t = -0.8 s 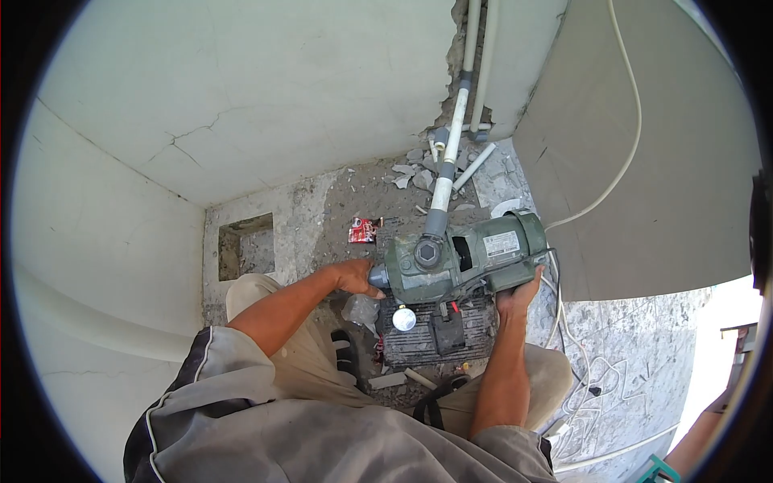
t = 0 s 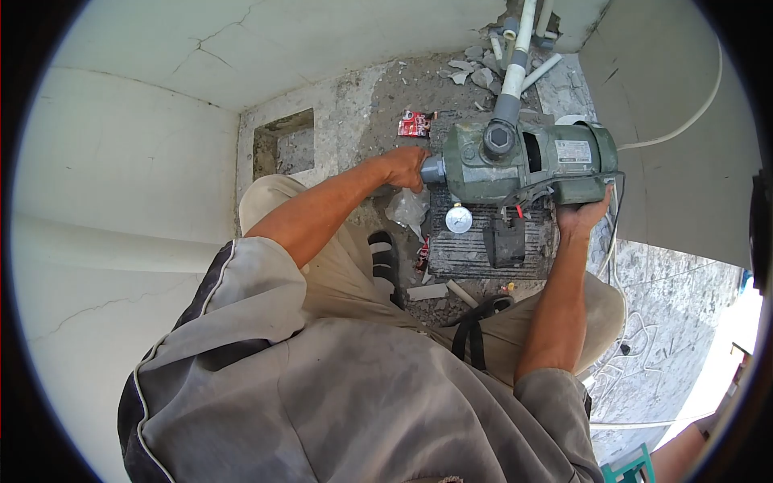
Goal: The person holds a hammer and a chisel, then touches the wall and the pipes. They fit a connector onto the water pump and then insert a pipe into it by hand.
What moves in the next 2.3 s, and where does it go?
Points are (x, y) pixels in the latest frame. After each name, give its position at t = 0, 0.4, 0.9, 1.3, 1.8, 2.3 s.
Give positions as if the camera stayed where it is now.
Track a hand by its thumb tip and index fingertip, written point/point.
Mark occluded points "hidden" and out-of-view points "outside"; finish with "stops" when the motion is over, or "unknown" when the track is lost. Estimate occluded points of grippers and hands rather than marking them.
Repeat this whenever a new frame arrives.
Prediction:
left hand: (419, 191)/(424, 171) (437, 190)/(427, 166) (424, 190)/(427, 166) (425, 191)/(426, 167) (435, 199)/(429, 161) (445, 142)/(448, 131)

